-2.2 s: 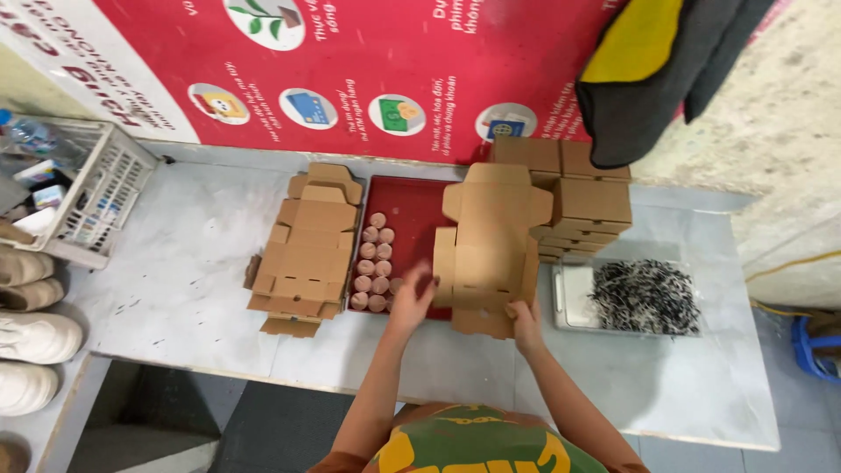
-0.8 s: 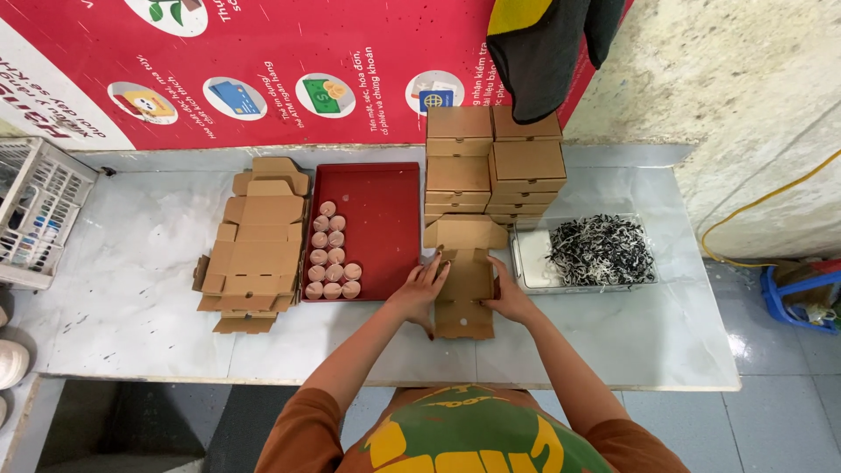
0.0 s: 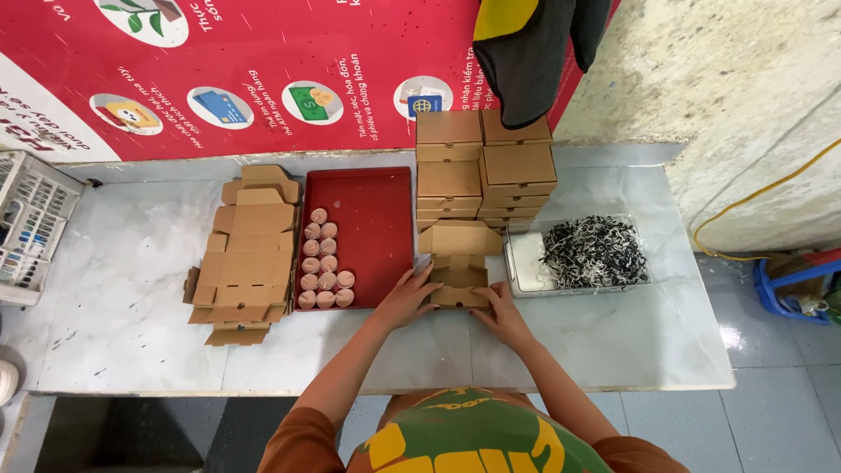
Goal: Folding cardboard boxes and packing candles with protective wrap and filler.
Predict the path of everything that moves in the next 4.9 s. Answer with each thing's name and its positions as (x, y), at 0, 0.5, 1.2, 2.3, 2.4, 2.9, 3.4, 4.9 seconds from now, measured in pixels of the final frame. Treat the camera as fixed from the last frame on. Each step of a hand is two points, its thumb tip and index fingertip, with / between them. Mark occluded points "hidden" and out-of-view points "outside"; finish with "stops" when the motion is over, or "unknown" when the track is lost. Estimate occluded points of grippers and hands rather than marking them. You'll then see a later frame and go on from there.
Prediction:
clump of black and white shredded paper: hidden hidden hidden (486, 213) (473, 219) (471, 252) (457, 277) (457, 279)
left hand: (437, 307)/(440, 284) (436, 303)/(434, 298) (532, 261)/(538, 239) (462, 219)/(463, 201) (449, 223)/(452, 205) (457, 247)/(463, 236) (445, 265)/(451, 256) (442, 292)/(446, 281)
right hand: (473, 312)/(475, 290) (495, 293)/(493, 270) (592, 236)/(594, 225) (581, 249)/(586, 231) (577, 258)/(581, 231) (473, 264)/(472, 256) (469, 279)/(466, 272) (472, 291)/(466, 283)

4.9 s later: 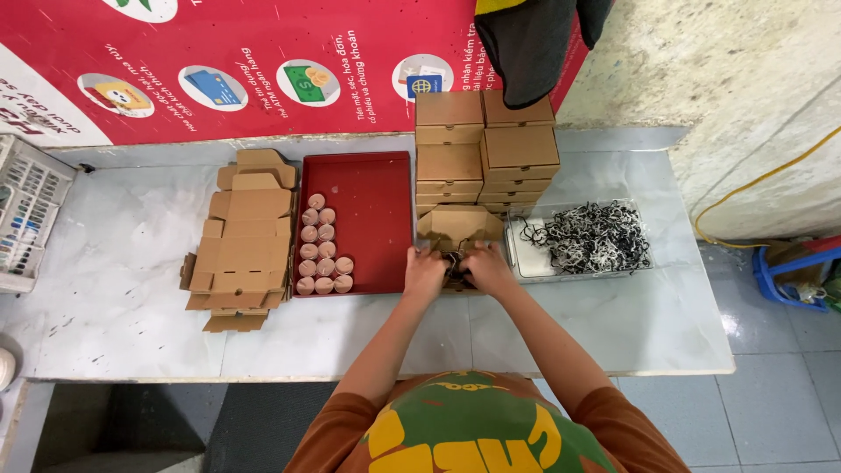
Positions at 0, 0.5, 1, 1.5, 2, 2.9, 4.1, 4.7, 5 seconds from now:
clump of black and white shredded paper: (455, 267) (471, 275) (452, 282) stops
small clear plastic bag: hidden hidden hidden (560, 238) (548, 218) (458, 244) (306, 222) (304, 233) (324, 238)
round pink tealight candle: (344, 265) (344, 265) (344, 265) (344, 265) (344, 265) (344, 265) (344, 265) (361, 251) (382, 234)
left hand: (440, 281)/(444, 270) (468, 283)/(465, 265) (509, 273)/(508, 246) (523, 258)/(521, 232) (532, 220)/(532, 219) (448, 245)/(453, 244) (297, 227)/(295, 221) (289, 239)/(290, 232) (314, 241)/(315, 235)
right hand: (470, 281)/(464, 272) (503, 247)/(487, 235) (542, 234)/(564, 222) (566, 237)/(565, 226) (565, 236)/(560, 221) (471, 251)/(474, 241) (359, 280)/(348, 255) (360, 260)/(358, 245) (386, 244)/(380, 226)

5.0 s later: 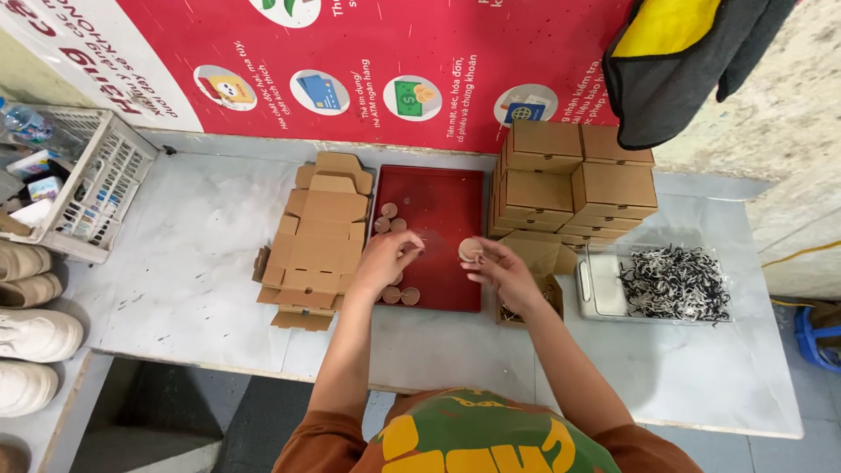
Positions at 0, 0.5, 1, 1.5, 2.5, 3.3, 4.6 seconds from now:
brown cardboard mailer box: (536, 279) (536, 279) (536, 279) (536, 279) (536, 279) (536, 279) (560, 263)
clump of black and white shredded paper: (510, 311) (510, 311) (510, 311) (510, 311) (510, 311) (510, 311) (550, 283)
small clear plastic bag: (427, 247) (472, 263) (476, 276) (483, 254) (536, 275) (531, 299) (561, 280)
round pink tealight candle: (470, 248) (460, 246) (469, 251) (482, 253) (534, 280) (526, 301) (555, 281)
left hand: (417, 249)/(419, 243) (453, 274)/(459, 267) (465, 272)/(472, 267) (471, 248)/(473, 240) (510, 272)/(509, 270) (505, 297)/(503, 288) (548, 336)/(516, 251)
right hand: (481, 260)/(474, 240) (476, 248)/(464, 233) (480, 256)/(470, 246) (506, 254)/(500, 234) (571, 283)/(566, 280) (554, 305)/(560, 305) (618, 253)/(593, 248)

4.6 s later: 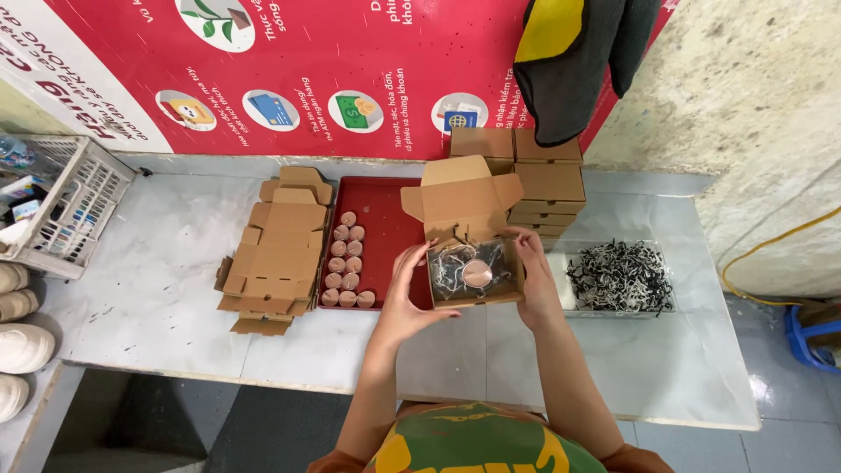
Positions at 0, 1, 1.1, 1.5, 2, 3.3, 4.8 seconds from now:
brown cardboard mailer box: (470, 252) (481, 251) (481, 264) (473, 251) (478, 249) (473, 183) (469, 190)
clump of black and white shredded paper: (460, 272) (467, 270) (467, 274) (465, 261) (476, 264) hidden hidden
stack of closed cardboard boxes: (532, 179) (532, 179) (532, 179) (532, 179) (532, 179) (532, 179) (503, 192)
left hand: (460, 323)/(423, 241) (470, 308)/(440, 242) (467, 304)/(427, 242) (463, 288)/(423, 231) (455, 268)/(427, 225) (446, 188)/(434, 169) (431, 192)/(447, 197)
right hand: (523, 241)/(503, 238) (525, 239)/(517, 225) (528, 239)/(530, 215) (525, 252)/(511, 223) (539, 255)/(516, 228) (551, 205)/(592, 185) (518, 254)/(515, 242)

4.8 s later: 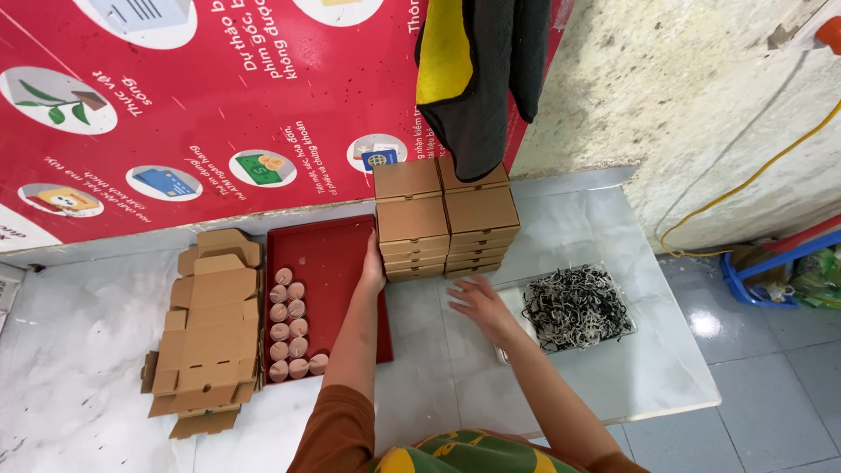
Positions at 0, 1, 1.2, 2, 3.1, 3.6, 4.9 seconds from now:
brown cardboard mailer box: (411, 221) (456, 213) (464, 211) stops
stack of closed cardboard boxes: (445, 219) (487, 207) (495, 206) stops
brown cardboard mailer box: (212, 330) (212, 330) (212, 330) (212, 330) (220, 319) (225, 314) (421, 322)
left hand: (371, 232)/(391, 231) (412, 221)/(422, 218) (419, 220)/(429, 216) (410, 233)/(414, 230) (254, 318)/(240, 311) (262, 308)/(249, 313) (383, 358)/(382, 317)
right hand: (470, 287)/(465, 274) (511, 251)/(507, 249) (516, 250)/(510, 249) (514, 251)/(503, 245) (336, 337)/(327, 314) (292, 361)/(275, 337) (460, 337)/(453, 323)

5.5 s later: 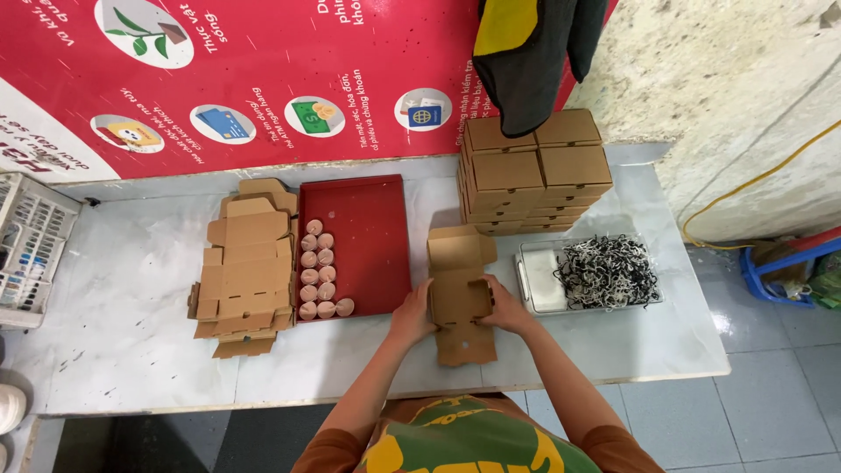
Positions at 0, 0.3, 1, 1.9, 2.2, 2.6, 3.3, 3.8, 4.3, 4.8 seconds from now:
brown cardboard mailer box: (461, 296) (458, 290) (455, 285) (434, 227) (445, 224) (462, 233) (465, 259) stops
clear tray of shredded paper and bags: (589, 275) (589, 275) (589, 275) (589, 275) (589, 275) (589, 275) (589, 275) (582, 266) (566, 261) (572, 258)
left hand: (438, 331)/(430, 279) (443, 334)/(428, 278) (438, 367)/(421, 267) (413, 278)/(379, 239) (420, 272)/(413, 250) (442, 274)/(432, 245) (432, 256)/(441, 264) (432, 248)/(434, 244) (452, 266)/(418, 241) (520, 267)/(528, 253)
right hand: (475, 323)/(479, 275) (474, 317)/(481, 275) (472, 314)/(473, 260) (465, 272)/(474, 212) (464, 272)/(480, 224) (483, 272)/(498, 242) (489, 252)/(485, 248) (517, 276)/(519, 263) (499, 266)/(502, 251) (578, 271)/(576, 263)

